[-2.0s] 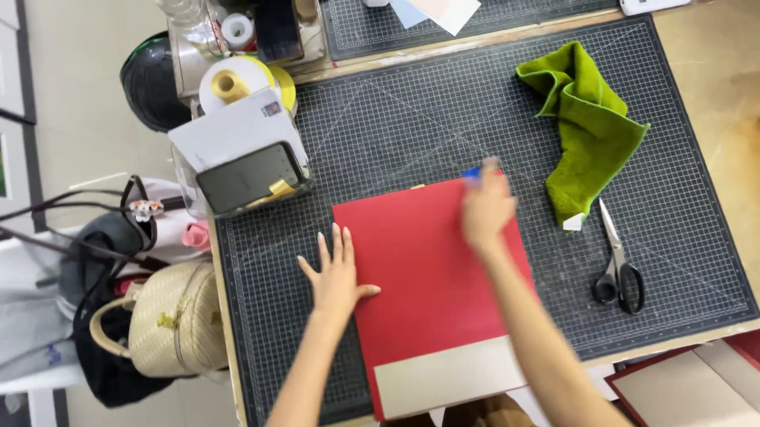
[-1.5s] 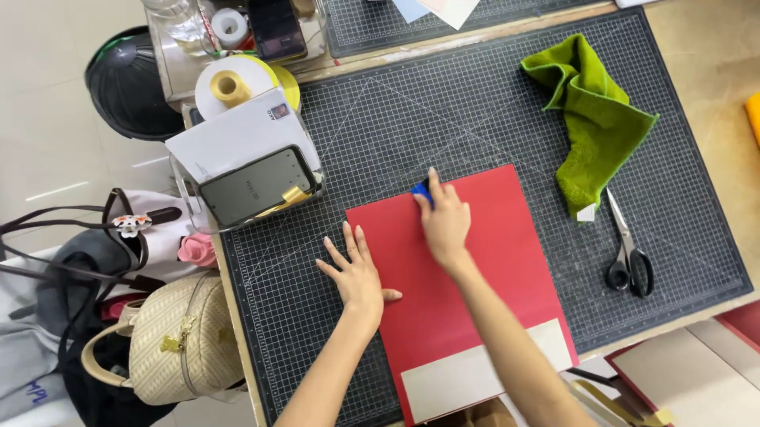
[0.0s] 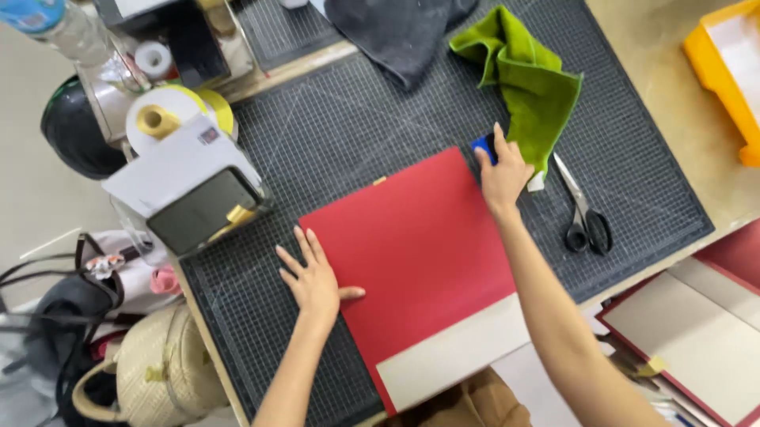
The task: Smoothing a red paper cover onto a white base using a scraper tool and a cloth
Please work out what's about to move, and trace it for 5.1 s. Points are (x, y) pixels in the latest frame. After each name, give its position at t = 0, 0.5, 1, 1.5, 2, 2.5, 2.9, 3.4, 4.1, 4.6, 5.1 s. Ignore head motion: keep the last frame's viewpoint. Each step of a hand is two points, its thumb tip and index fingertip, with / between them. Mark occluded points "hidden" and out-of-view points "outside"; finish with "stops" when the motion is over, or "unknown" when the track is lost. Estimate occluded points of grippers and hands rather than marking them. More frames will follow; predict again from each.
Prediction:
blue scraper: (484, 148) (475, 200) (433, 216) (439, 205) (442, 194) (413, 221) (413, 208) (409, 229) (403, 265) (377, 268) (370, 284)
left hand: (364, 296)/(308, 232) (343, 300)/(306, 232) (344, 302)/(307, 229) (345, 303)/(306, 228) (346, 302)/(306, 228) (349, 302)/(307, 228) (349, 301)/(307, 228) (349, 300)/(306, 227) (349, 298)/(306, 227) (340, 284)/(310, 224) (302, 248)/(314, 223)
right hand: (478, 150)/(494, 126) (471, 207)/(482, 183) (432, 221)/(431, 203) (437, 208)/(437, 189) (438, 197)/(442, 175) (412, 225)/(410, 208) (412, 211)/(410, 192) (411, 230)/(407, 215) (415, 260)/(401, 253) (388, 259)/(369, 256) (370, 314)/(348, 318)

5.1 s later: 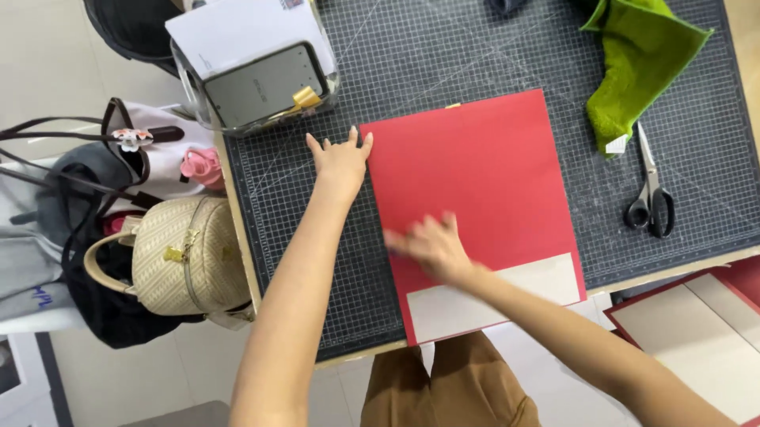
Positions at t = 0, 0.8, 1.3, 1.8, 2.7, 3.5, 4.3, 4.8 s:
blue scraper: (417, 213) (398, 238) (392, 281) (443, 276) (566, 249) (554, 101) (595, 246) (582, 251)
left hand: (355, 159)/(370, 138) (353, 154)/(371, 135) (397, 211)/(366, 137) (397, 209)/(365, 133) (395, 209)/(364, 133) (396, 214)/(374, 149) (532, 315)/(554, 297) (534, 314)/(552, 299)
right hand: (412, 242)/(390, 239) (411, 228)/(394, 222) (417, 270)/(399, 258) (455, 282)/(459, 263) (554, 248)/(569, 241) (551, 110)/(555, 91) (598, 258)/(576, 249) (581, 265)/(562, 253)

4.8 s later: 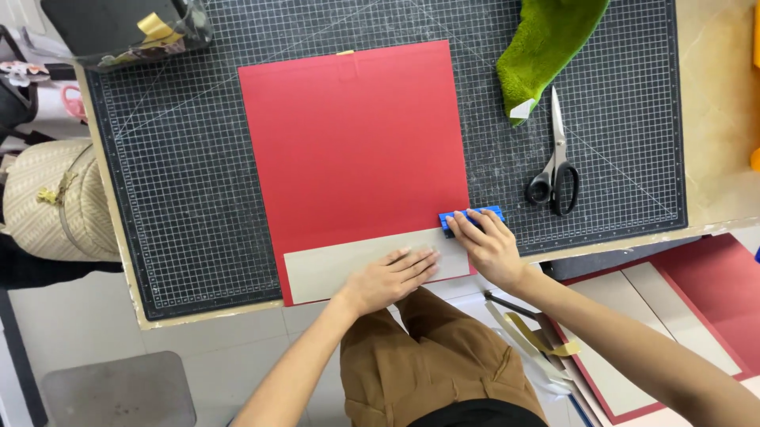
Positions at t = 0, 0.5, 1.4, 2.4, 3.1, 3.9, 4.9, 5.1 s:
blue scraper: (470, 221) (410, 229) (324, 242) (469, 200) (388, 216) (302, 233) (346, 183) (397, 191)
left hand: (420, 283)/(436, 269) (420, 281)/(425, 279) (351, 224)/(341, 230) (420, 277)/(441, 269) (418, 275)/(433, 272) (428, 283)/(442, 276) (424, 276)/(427, 262) (386, 262)/(381, 236)
right hand: (468, 235)/(450, 221) (409, 245)/(389, 231) (312, 256)/(300, 245) (466, 204)/(468, 195) (377, 219)/(379, 222) (255, 244)/(251, 244) (365, 186)/(336, 183) (403, 190)/(382, 191)

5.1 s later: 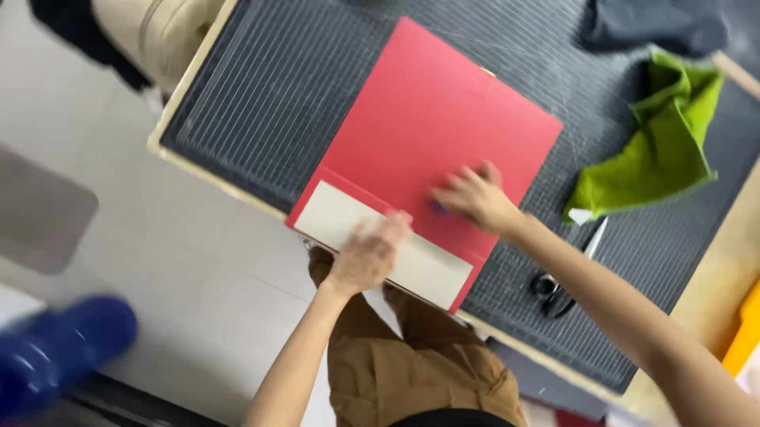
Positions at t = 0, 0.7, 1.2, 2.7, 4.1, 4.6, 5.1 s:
blue scraper: (444, 204) (464, 199) (467, 211) (358, 169) (354, 189) (472, 248) (454, 253)
left hand: (394, 252)/(409, 228) (340, 200)/(306, 189) (339, 200)/(307, 188) (341, 200)/(308, 188) (332, 210)/(308, 190) (332, 220)/(306, 191) (402, 128)/(423, 95)
right hand: (449, 207)/(432, 195) (458, 195)/(448, 193) (462, 199)/(456, 201) (358, 171)/(347, 161) (357, 194)/(337, 181) (465, 246)/(478, 216) (449, 259)/(469, 242)

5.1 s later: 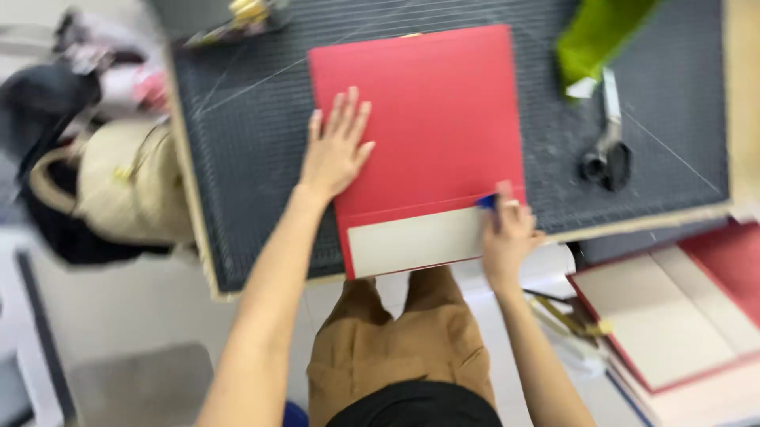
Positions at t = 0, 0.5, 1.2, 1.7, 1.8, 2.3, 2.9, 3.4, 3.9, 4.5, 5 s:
blue scraper: (489, 204) (516, 207) (511, 203) (499, 205) (450, 211) (444, 216) (414, 216) (350, 216) (369, 221) (478, 220) (573, 221)
green cloth: (600, 36) (600, 36) (600, 36) (600, 36) (600, 36) (600, 36) (600, 36) hidden hidden hidden outside
left hand: (373, 142)/(369, 104) (369, 138)/(365, 98) (370, 137)/(367, 98) (368, 137)/(365, 98) (368, 138)/(364, 99) (365, 139)/(360, 101) (365, 140)/(361, 99) (366, 140)/(359, 98) (367, 140)/(363, 101) (367, 136)/(364, 97) (347, 135)/(354, 109)
right hand: (489, 211)/(495, 187) (503, 208)/(517, 198) (512, 198)/(528, 190) (491, 203)/(507, 196) (456, 209)/(465, 205) (435, 215)/(442, 205) (409, 217)/(414, 210) (372, 222)/(365, 213) (366, 231)/(371, 220) (475, 221)/(483, 217) (600, 19)/(656, 5)

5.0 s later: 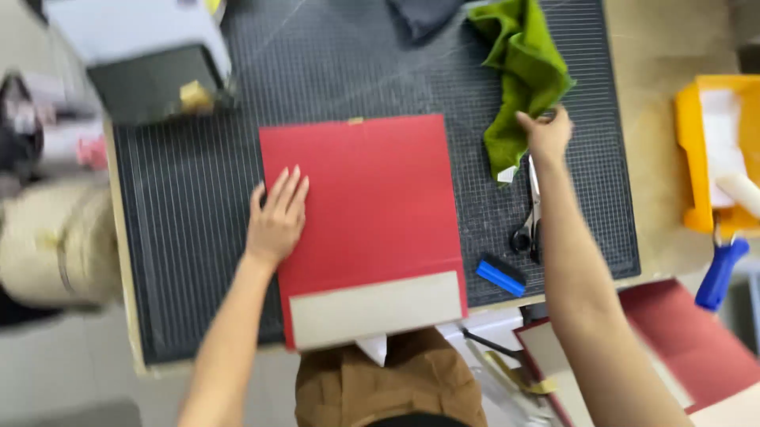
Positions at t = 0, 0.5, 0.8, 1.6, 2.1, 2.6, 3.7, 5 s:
green cloth: (522, 81) (525, 177) (461, 235) (450, 241) (439, 239) (448, 206) (583, 199) (611, 173)
left hand: (303, 204)/(310, 180) (296, 303)/(266, 298) stops
right hand: (531, 111)/(575, 103) (516, 221)/(511, 203) (390, 283)/(383, 280) (390, 274)/(375, 277) (377, 253)/(361, 258) (374, 220)/(350, 212) (610, 165)/(616, 150) (682, 108)/(684, 104)

